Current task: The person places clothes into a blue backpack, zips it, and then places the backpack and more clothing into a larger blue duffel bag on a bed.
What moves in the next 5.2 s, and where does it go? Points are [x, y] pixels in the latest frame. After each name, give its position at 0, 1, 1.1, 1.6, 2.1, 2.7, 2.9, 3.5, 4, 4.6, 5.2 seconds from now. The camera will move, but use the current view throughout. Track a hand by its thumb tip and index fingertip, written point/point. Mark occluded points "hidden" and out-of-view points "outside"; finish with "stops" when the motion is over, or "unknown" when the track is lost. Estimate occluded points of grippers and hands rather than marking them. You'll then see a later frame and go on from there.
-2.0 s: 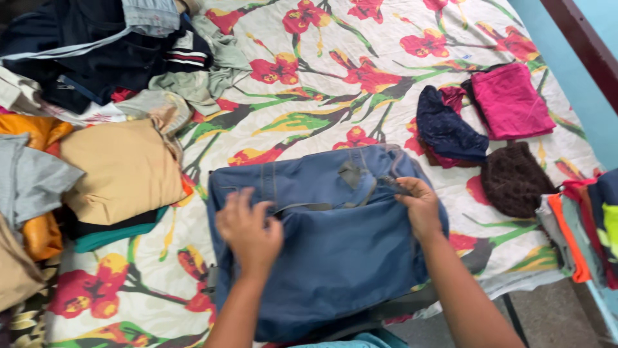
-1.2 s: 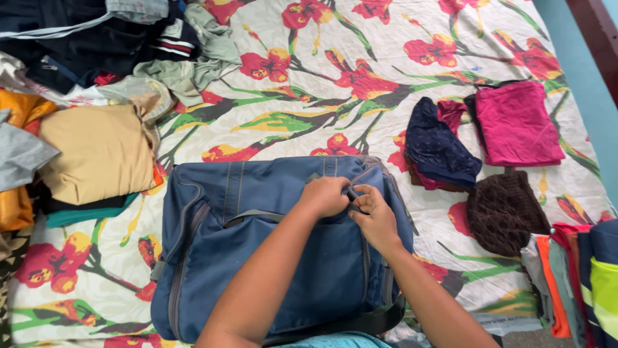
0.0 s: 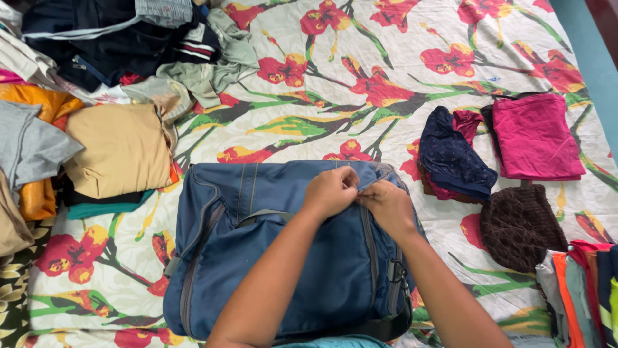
blue duffel bag: [292, 249] [283, 249] [281, 251] [266, 273] [249, 294] [244, 298] [242, 297] [244, 273] [277, 285] [279, 275] [244, 289]
left hand: [354, 188]/[355, 182] [326, 162]/[338, 151] [346, 215]/[358, 211] [335, 332]/[334, 324] [311, 195]/[312, 188] [214, 326]/outside [222, 323]/[230, 339] [224, 347]/outside [184, 308]/[184, 302] [181, 313]/[175, 315] [187, 238]/[184, 233]
right hand: [359, 199]/[364, 193] [368, 308]/[372, 304] [366, 315]/[371, 314] [347, 342]/[353, 343] outside outside outside [230, 343]/[218, 331] [289, 330]/[278, 323] [261, 307]/[232, 277] [161, 334]/[146, 329]

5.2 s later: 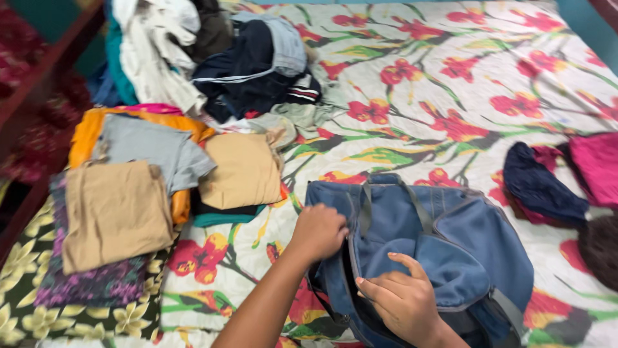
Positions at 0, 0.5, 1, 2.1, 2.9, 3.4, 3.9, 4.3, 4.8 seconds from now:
blue duffel bag: [420, 266] [414, 276] [414, 262] [397, 264] [400, 251] [393, 242] [408, 236] [405, 236] [405, 205]
left hand: [346, 231]/[340, 228] [336, 206]/[337, 202] [327, 217]/[309, 207] [309, 169]/[301, 169] [348, 226]/[350, 219] [311, 156]/[324, 142] [336, 172]/[338, 149] [365, 228]/[362, 199] [354, 257]/[334, 219]
right hand: [368, 291]/[360, 283] [364, 299]/[360, 288] [463, 187]/[462, 188] [388, 257]/[395, 236] [473, 190]/[482, 155] [484, 174]/[479, 144] [458, 173]/[464, 145] [436, 227]/[439, 200] [411, 271]/[418, 248]

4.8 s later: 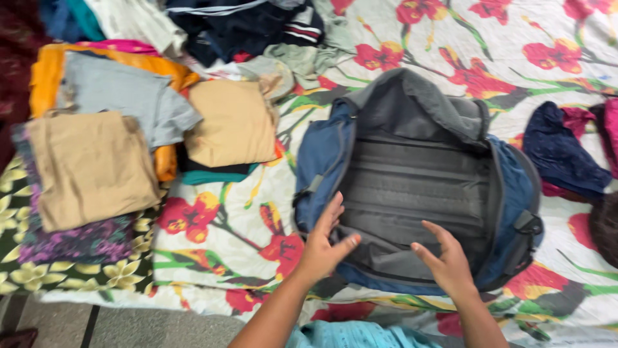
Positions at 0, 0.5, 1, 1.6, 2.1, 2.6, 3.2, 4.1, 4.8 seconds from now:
folded tan drawstring trousers: [93, 169] [93, 169] [93, 169] [93, 169] [125, 158] [112, 165] [114, 161] [124, 184] [250, 256]
left hand: [357, 236]/[338, 193] [234, 264]/[226, 237] [153, 280]/[151, 264] [126, 210]/[124, 207] [115, 206]/[107, 204] [62, 214]/[37, 212] [71, 221]/[63, 215] [45, 223]/[102, 202] [196, 238]/[217, 193]
right hand: [415, 247]/[425, 223] [392, 248]/[389, 230] [335, 228]/[329, 218] [202, 211]/[202, 207] [158, 190]/[156, 199] [132, 191]/[139, 179] [144, 190]/[151, 179] [152, 200]/[157, 188] [348, 277]/[307, 241]

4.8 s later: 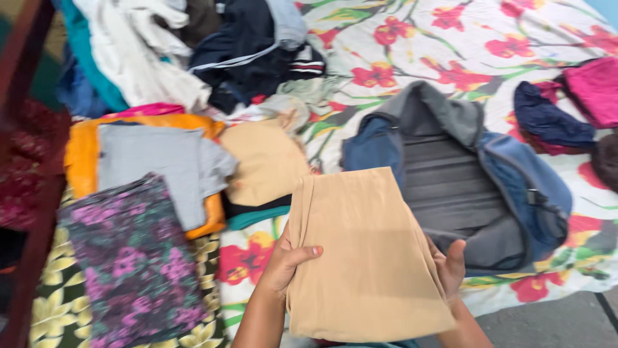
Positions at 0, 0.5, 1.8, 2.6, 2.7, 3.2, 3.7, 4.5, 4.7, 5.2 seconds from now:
blue duffel bag: [459, 189] [459, 189] [443, 178] [446, 170] [447, 173] [455, 183] stops
folded tan drawstring trousers: [365, 256] [491, 197] [395, 181] [400, 170] [398, 174] [396, 181] [413, 173] stops
folded purple floral garment: [133, 263] [133, 263] [133, 263] [133, 263] [133, 263] [133, 263] [133, 263] [133, 263] [170, 234] [180, 241]
left hand: [319, 251]/[313, 209] [467, 213]/[444, 173] [371, 155]/[348, 150] [421, 164]/[400, 147] [420, 164]/[396, 149] [408, 184]/[385, 163] [454, 189]/[430, 156] [203, 260]/[174, 257] [139, 283]/[108, 290] [154, 251]/[143, 254]
right hand: [461, 245]/[404, 231] [513, 207]/[515, 166] [461, 147]/[463, 130] [479, 130]/[480, 120] [485, 129]/[485, 120] [502, 148]/[502, 133] [470, 155]/[460, 151] [291, 206]/[280, 206] [258, 229]/[250, 230] [261, 235]/[254, 234]

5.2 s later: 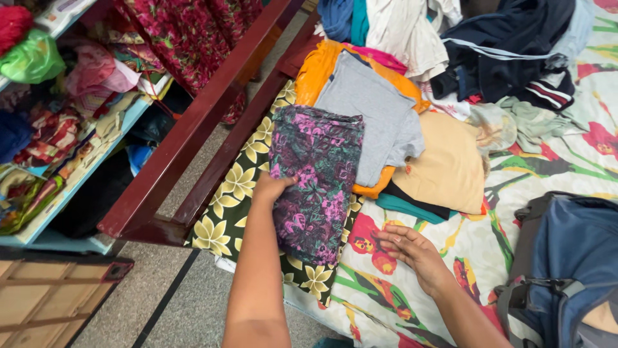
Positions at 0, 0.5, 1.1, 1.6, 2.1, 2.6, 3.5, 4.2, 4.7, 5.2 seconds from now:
blue duffel bag: [568, 276] [568, 276] [568, 276] [568, 276] [568, 276] outside outside outside outside outside
folded purple floral garment: [315, 184] [338, 216] [598, 328] [568, 341] [578, 347] [572, 333] outside outside outside outside
left hand: [297, 179]/[284, 173] [339, 218]/[334, 177] outside [567, 344]/[537, 297] [591, 302]/[563, 287] [616, 307]/[580, 292] outside outside outside outside
right hand: [396, 237]/[386, 229] [420, 252]/[408, 242] outside outside outside/[607, 332] outside outside outside outside outside

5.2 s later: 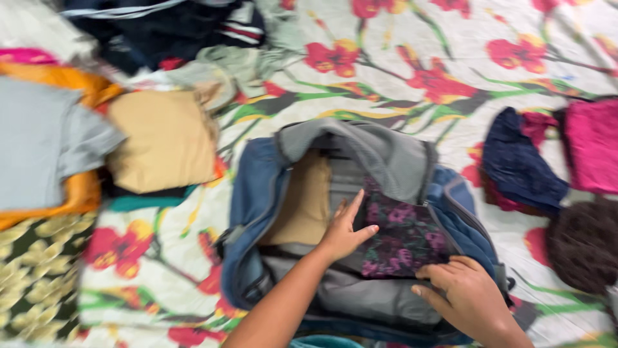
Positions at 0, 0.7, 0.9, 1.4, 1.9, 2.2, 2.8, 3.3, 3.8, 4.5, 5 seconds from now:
blue duffel bag: [362, 232] [280, 234] [280, 234] [280, 234] [280, 234] [280, 234] [280, 234] [280, 234] [280, 234] [280, 234] [367, 245]
folded grey T-shirt: [46, 140] [46, 140] [46, 140] [74, 136] [36, 150] [95, 219] [237, 254] [337, 300] [346, 249] [324, 243] [327, 251]
left hand: [377, 229]/[361, 191] [108, 260]/[121, 228] [36, 254]/[46, 231] [2, 208]/[14, 206] outside outside outside/[168, 311] outside/[323, 325] outside/[333, 318] [348, 244]/[334, 237] [344, 245]/[338, 238]
right hand: [414, 294]/[421, 278] [205, 312]/[206, 258] [154, 305]/[154, 256] [118, 291]/[110, 256] [124, 285]/[129, 260] [130, 273]/[132, 265] [280, 320]/[272, 295] [407, 295]/[420, 253] [414, 299]/[447, 233] [342, 276]/[338, 252] [407, 243]/[419, 212]

